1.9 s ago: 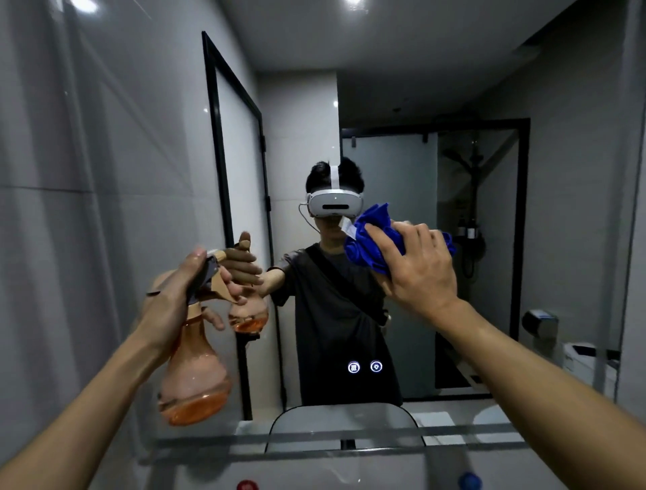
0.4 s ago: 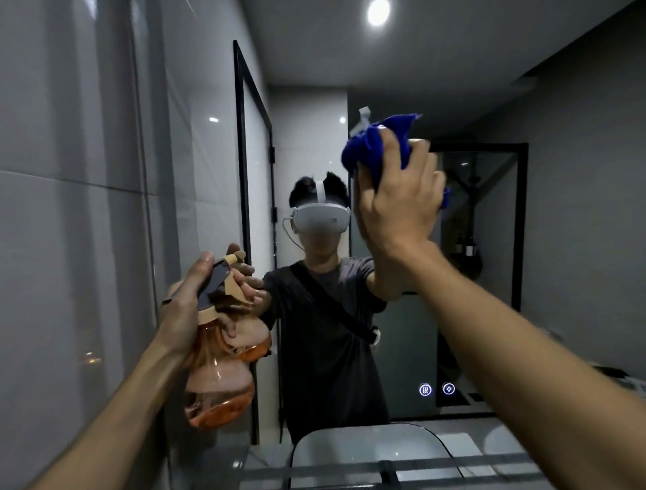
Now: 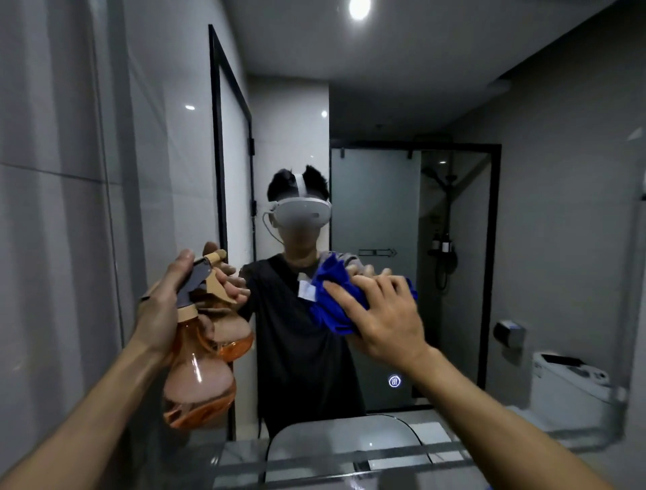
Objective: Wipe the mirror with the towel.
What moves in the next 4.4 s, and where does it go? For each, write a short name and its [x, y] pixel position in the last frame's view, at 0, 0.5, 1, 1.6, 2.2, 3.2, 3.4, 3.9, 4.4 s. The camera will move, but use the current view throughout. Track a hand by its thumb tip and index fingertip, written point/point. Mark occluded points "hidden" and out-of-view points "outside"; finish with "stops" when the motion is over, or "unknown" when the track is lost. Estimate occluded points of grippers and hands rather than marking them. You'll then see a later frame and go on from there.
orange spray bottle: [197, 359] [199, 357] [90, 443] outside [42, 467] [343, 426] [424, 428] [582, 456] outside
blue towel: [348, 295] [326, 178] [298, 279] [170, 203] [217, 179] [423, 274] [507, 269] [612, 304] [618, 338]
left hand: [197, 251]/[232, 262] [198, 247]/[230, 269] [84, 292]/[131, 327] outside/[78, 351] outside/[73, 327] [334, 299]/[354, 325] [410, 310]/[432, 335] [588, 370]/[581, 377] [602, 420]/[611, 454]
right hand: [337, 309]/[331, 273] [307, 199]/[319, 157] [290, 297]/[290, 255] [154, 228]/[157, 179] [201, 202]/[210, 157] [413, 288]/[426, 252] [497, 278]/[508, 251] [620, 338]/[620, 288] [619, 365]/[628, 322]

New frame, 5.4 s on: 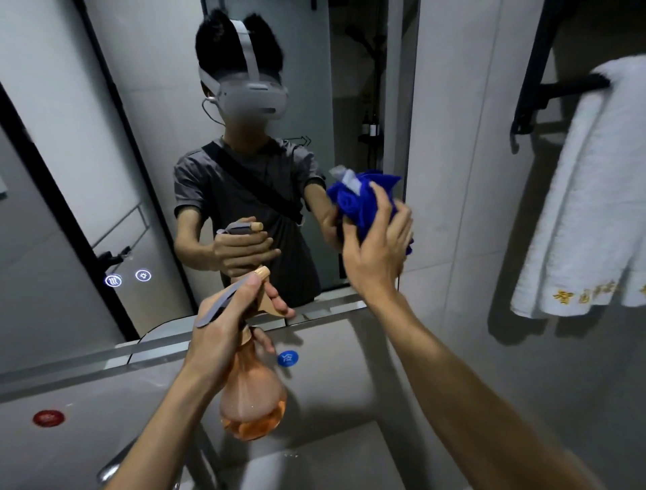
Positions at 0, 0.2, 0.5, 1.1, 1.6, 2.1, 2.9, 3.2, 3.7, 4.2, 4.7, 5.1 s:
orange spray bottle: [250, 371] [251, 374] [232, 383] [158, 431] [93, 449] [34, 435] [2, 471] outside outside outside outside outside
blue towel: [365, 205] [315, 292] [389, 236] [321, 252] [306, 233] [239, 334] [221, 320] [220, 320] [60, 355] [149, 318] outside outside
left hand: [258, 273]/[279, 293] [256, 280]/[280, 292] [240, 287]/[262, 304] [160, 319]/[196, 339] [94, 330]/[144, 357] [29, 319]/[82, 330] [7, 347]/[65, 367] outside/[45, 387] outside outside outside outside
right hand: [347, 219]/[375, 184] [314, 314]/[306, 274] [380, 253]/[403, 217] [324, 278]/[323, 231] [298, 251]/[318, 209] [236, 348]/[216, 321] [225, 343]/[200, 301] [226, 346]/[201, 302] [50, 394]/[19, 345] [156, 338]/[132, 296] outside outside

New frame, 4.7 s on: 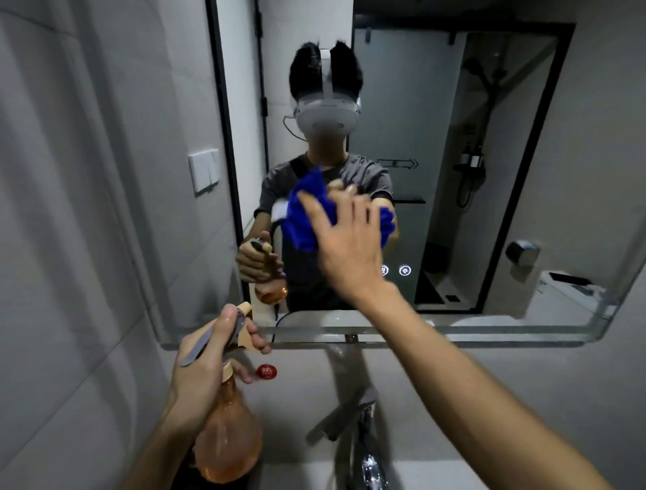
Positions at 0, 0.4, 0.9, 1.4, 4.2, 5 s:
orange spray bottle: [228, 409] [188, 416] [140, 403] [120, 398] outside [19, 422]
blue towel: [325, 214] [335, 171] [285, 212] [290, 267] [170, 241] [183, 242]
left hand: [232, 307]/[261, 332] [200, 308]/[228, 336] [141, 306]/[186, 318] [129, 303]/[178, 315] [26, 337]/[90, 340] [39, 329]/[104, 319]
right hand: [320, 218]/[310, 190] [332, 183]/[328, 139] [281, 234]/[277, 188] [289, 269]/[270, 244] [161, 248]/[151, 224] [177, 251]/[168, 220]

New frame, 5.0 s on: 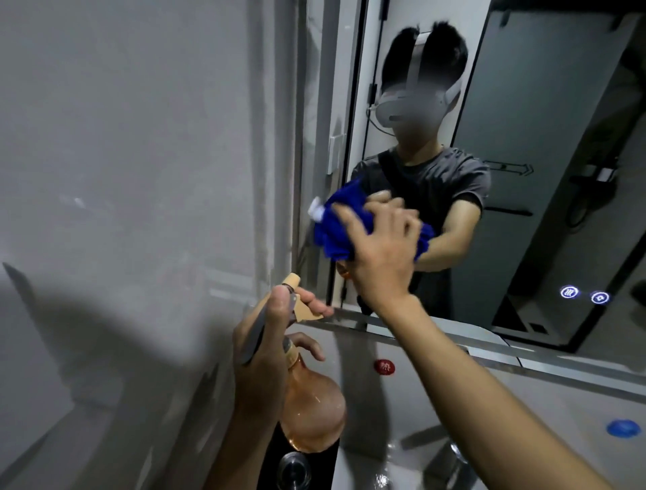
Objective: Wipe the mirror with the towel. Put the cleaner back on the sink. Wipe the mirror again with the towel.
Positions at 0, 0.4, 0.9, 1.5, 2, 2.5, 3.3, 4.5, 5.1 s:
orange spray bottle: [306, 382] [282, 429] outside outside outside outside outside hidden hidden
blue towel: [355, 224] [349, 316] [457, 440] outside outside outside outside outside hidden
left hand: [279, 290]/[310, 290] [280, 325]/[292, 317] [348, 397]/[348, 390] outside outside outside outside outside unknown
right hand: [346, 232]/[347, 200] [341, 333]/[322, 312] [437, 405]/[443, 398] outside outside outside outside outside unknown

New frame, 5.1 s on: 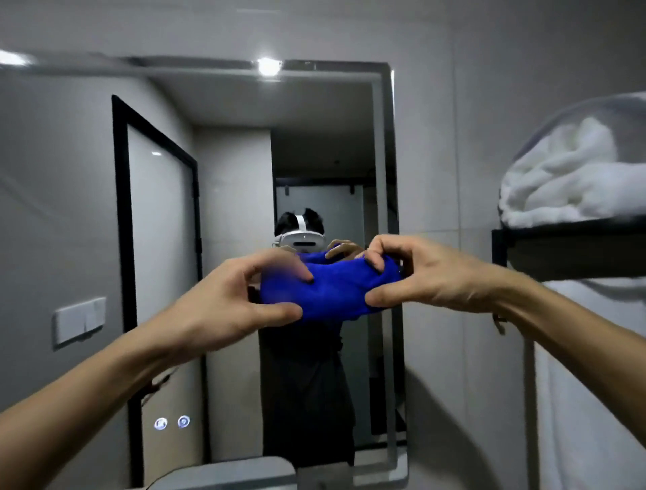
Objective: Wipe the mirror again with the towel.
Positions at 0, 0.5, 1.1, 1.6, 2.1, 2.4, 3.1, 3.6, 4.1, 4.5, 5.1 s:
blue towel: [328, 288] [361, 158] [353, 154] [359, 76] [359, 110] [366, 159] [372, 323] [370, 430] [376, 481] [375, 405] [367, 236]
left hand: [302, 316]/[312, 283] [338, 172]/[341, 154] [330, 167]/[331, 135] [337, 81]/[344, 49] [344, 117]/[344, 82] [341, 175]/[346, 144] [343, 343]/[345, 318] [340, 466]/[347, 423] outside/[350, 483] [338, 441]/[349, 397] [332, 256]/[345, 219]
right hand: [372, 302]/[379, 276] [389, 161]/[372, 122] [375, 161]/[373, 128] [385, 82]/[374, 50] [375, 109]/[372, 70] [387, 167]/[376, 129] [410, 349]/[384, 308] [413, 467]/[382, 413] outside/[386, 469] [416, 430]/[388, 387] [399, 251]/[381, 214]

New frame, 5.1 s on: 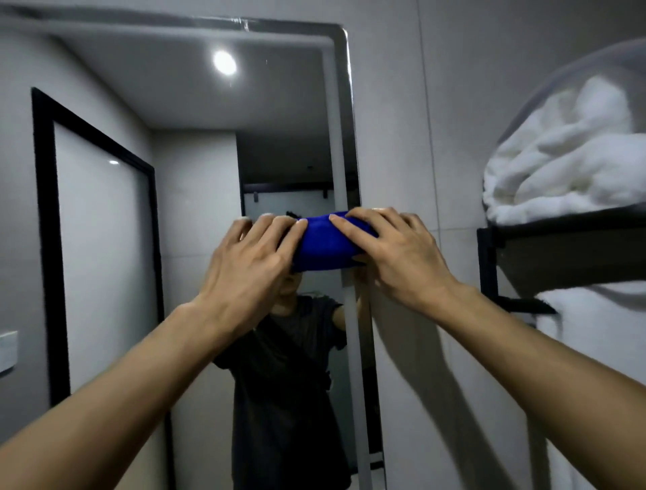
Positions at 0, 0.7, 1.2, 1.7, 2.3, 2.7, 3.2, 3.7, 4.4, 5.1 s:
blue towel: [323, 242] [309, 69] [296, 41] [197, 36] [204, 81] [213, 180] [231, 338] outside outside [209, 196]
left hand: [278, 271]/[293, 221] [274, 73]/[289, 34] [258, 42]/[275, 1] [156, 53]/outside [167, 99]/[175, 45] [175, 191]/[184, 148] [179, 370]/[196, 325] outside outside [155, 227]/[176, 177]
right hand: [365, 259]/[340, 213] [345, 75]/[322, 26] [325, 47]/[313, 7] [225, 39]/outside [229, 90]/[214, 47] [241, 192]/[231, 147] [276, 355]/[262, 312] outside outside [247, 221]/[232, 171]

